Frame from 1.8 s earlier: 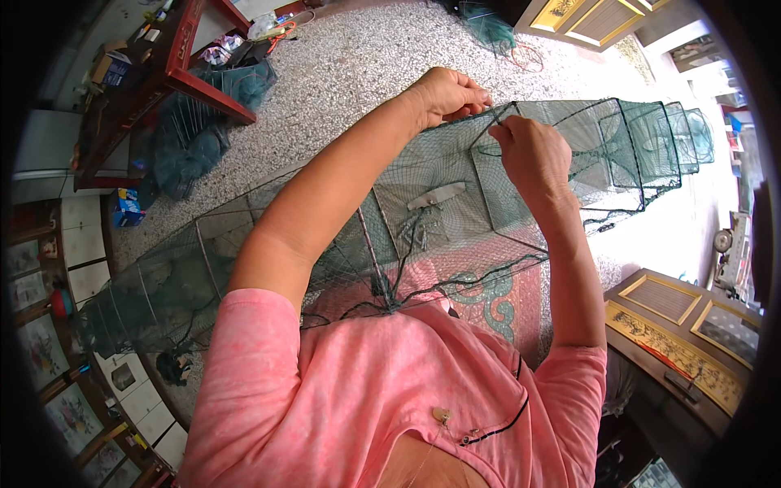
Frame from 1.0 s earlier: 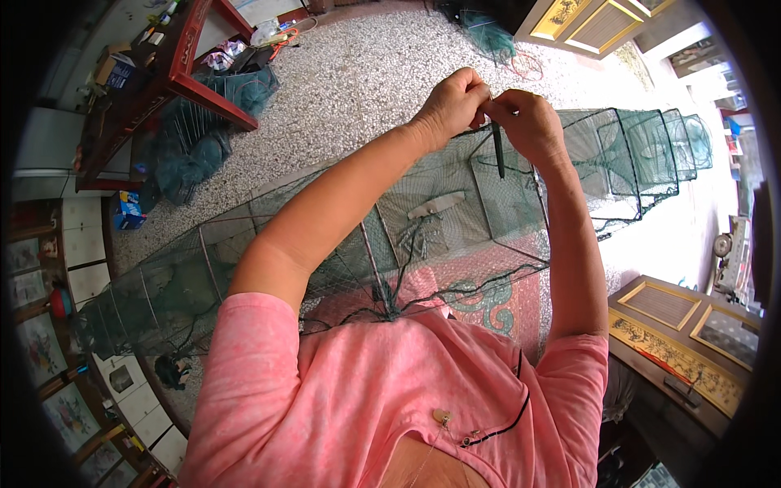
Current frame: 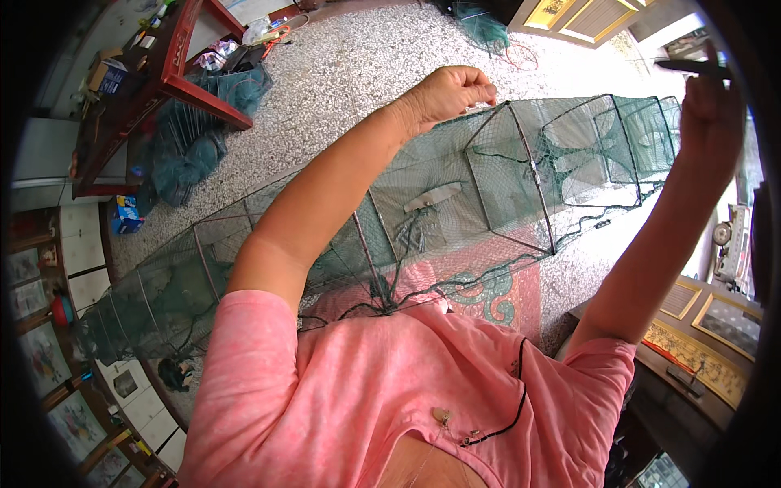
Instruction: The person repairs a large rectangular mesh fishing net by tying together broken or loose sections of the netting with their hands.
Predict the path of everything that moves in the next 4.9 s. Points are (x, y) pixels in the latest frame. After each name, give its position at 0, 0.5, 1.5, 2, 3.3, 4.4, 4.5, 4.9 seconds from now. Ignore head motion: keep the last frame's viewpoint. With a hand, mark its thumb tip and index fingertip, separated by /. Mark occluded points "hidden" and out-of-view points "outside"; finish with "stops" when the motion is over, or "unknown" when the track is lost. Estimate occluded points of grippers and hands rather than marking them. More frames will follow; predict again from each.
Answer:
black netting needle: (537, 143) (549, 200) (497, 129) (607, 51) (546, 110) (617, 50) (627, 41) (642, 118)
left hand: (498, 93)/(497, 102) (492, 72)/(491, 81) (495, 67)/(498, 76) (502, 95)/(502, 100) (492, 95)/(493, 97) (518, 104)/(532, 99) (524, 104)/(536, 105) (507, 94)/(504, 103)

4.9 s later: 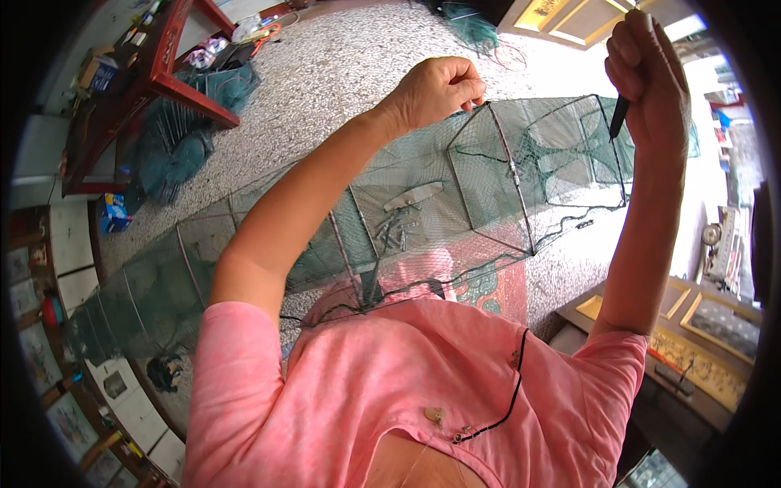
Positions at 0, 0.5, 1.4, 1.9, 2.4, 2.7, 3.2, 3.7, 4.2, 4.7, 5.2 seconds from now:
black netting needle: (620, 112) (582, 124) (535, 140) (511, 102) (486, 68) (470, 106) (527, 78) (608, 49) (516, 79) (497, 91) (474, 83)
left hand: (481, 92)/(478, 101) (484, 197)/(471, 175) (485, 111)/(491, 110) (480, 130)/(482, 116) (480, 134)/(484, 117) (479, 132)/(484, 114) (481, 135)/(475, 126) (487, 134)/(483, 78) (483, 130)/(471, 114) (485, 131)/(458, 113) (485, 130)/(464, 111)
right hand: (643, 23)/(623, 31) (527, 186)/(523, 182) (499, 211)/(498, 201) (514, 38)/(504, 35) (472, 85)/(465, 82) (464, 97)/(454, 88) (445, 131)/(439, 123) outside/(635, 2) (503, 81)/(499, 80) (487, 95)/(485, 89) (464, 112)/(462, 102)

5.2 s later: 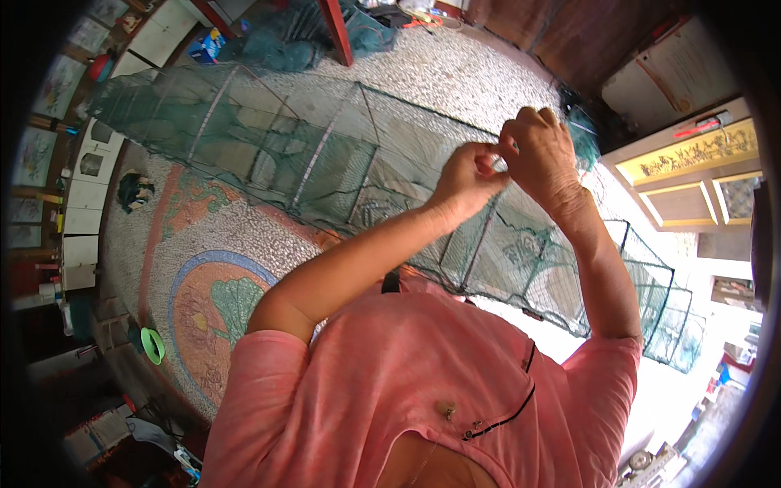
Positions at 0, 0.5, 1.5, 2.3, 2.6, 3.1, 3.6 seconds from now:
black netting needle: (524, 127) (501, 98) (549, 167) (541, 162) (511, 151) hidden hidden
left hand: (511, 179)/(505, 154) (507, 176)/(492, 144) (502, 184)/(496, 160) (507, 184)/(495, 161) (506, 184)/(503, 167) (505, 170)/(509, 141) (503, 184)/(506, 170)
right hand: (503, 151)/(508, 143) (504, 63)/(504, 69) (543, 165)/(540, 163) (537, 159)/(535, 156) (497, 151)/(501, 143) (427, 124)/(433, 112) (608, 169)/(605, 175)

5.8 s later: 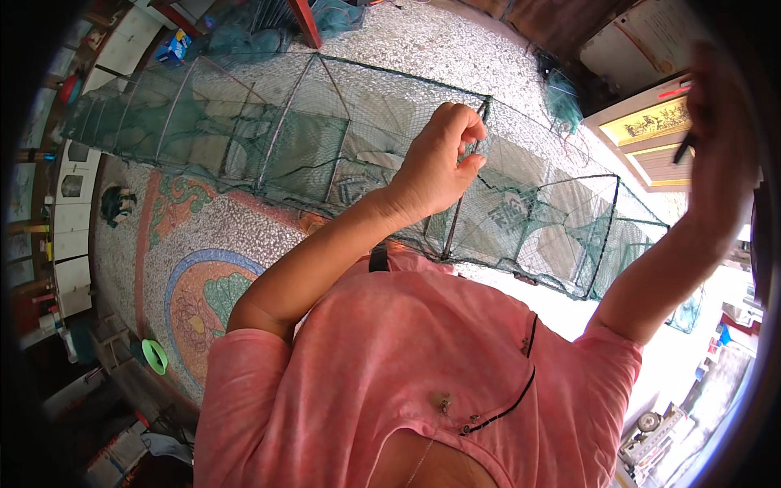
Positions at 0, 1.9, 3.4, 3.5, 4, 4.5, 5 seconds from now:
black netting needle: (685, 146) (720, 155) hidden hidden (680, 126) (559, 139) (504, 150)
left hand: (480, 157)/(483, 133) (478, 163)/(494, 116) (475, 163)/(463, 150) (477, 161)/(460, 143) (478, 170)/(488, 128) (456, 162)/(461, 154) (471, 183)/(455, 152)

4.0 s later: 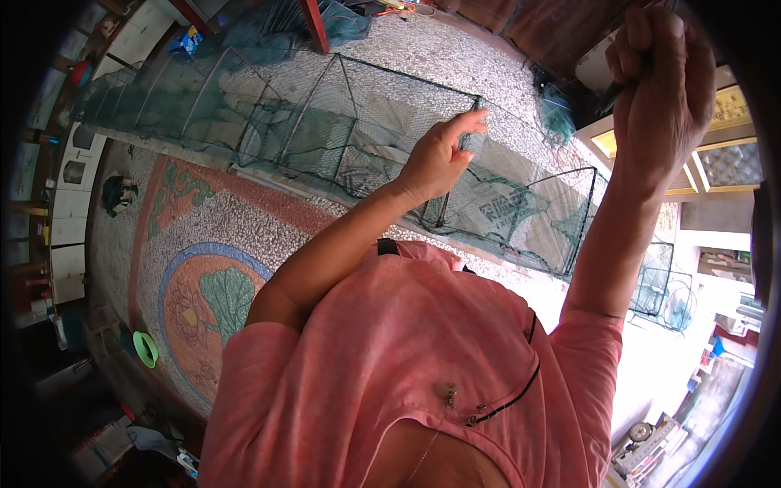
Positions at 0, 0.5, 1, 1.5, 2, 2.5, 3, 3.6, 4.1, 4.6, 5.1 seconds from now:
black netting needle: (613, 93) (531, 124) (491, 142) hidden hidden hidden (595, 129) (452, 140) (443, 134) (481, 129) (474, 172)
left hand: (468, 159)/(477, 122) (450, 150)/(454, 143) (462, 170)/(449, 145) (462, 166)/(459, 149) (467, 164)/(475, 128) (442, 154)/(444, 150) (435, 170)/(436, 166) (426, 184)/(419, 173) (437, 177)/(437, 175) (446, 200)/(448, 195) (445, 195)/(441, 160)
right hand: (667, 11)/(646, 10) (515, 131)/(513, 129) (482, 143)/(483, 136) (434, 143)/(440, 128) (528, 29)/(524, 23) (571, 192)/(561, 199) (580, 133)/(571, 142) (444, 162)/(454, 150) (444, 149)/(455, 136) (467, 142)/(469, 133) (464, 169)/(467, 162)

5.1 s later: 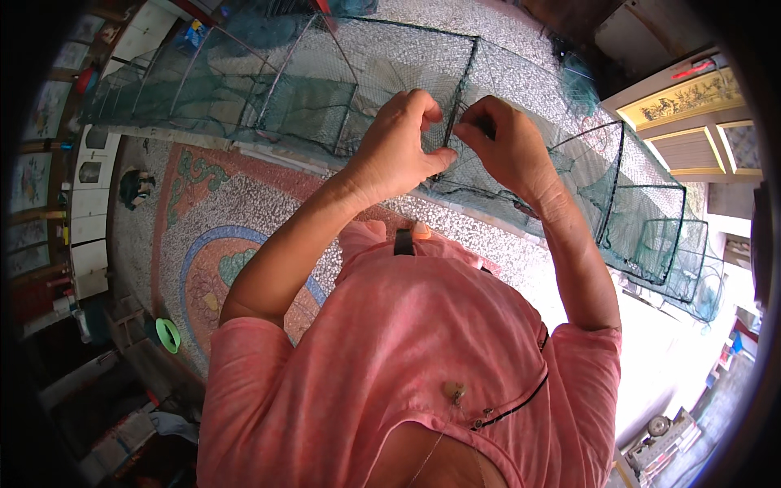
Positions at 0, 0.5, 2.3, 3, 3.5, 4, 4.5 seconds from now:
black netting needle: (481, 124) (506, 95) hidden (494, 101) (418, 91) (697, 137) (736, 250)
left hand: (448, 152)/(441, 111) (455, 157)/(440, 92) (451, 153)/(457, 114) (459, 155)/(440, 109) (463, 158)/(449, 125) (456, 155)/(438, 108) (453, 154)/(461, 113)
right hand: (468, 119)/(473, 113) (509, 94)/(504, 89) unknown

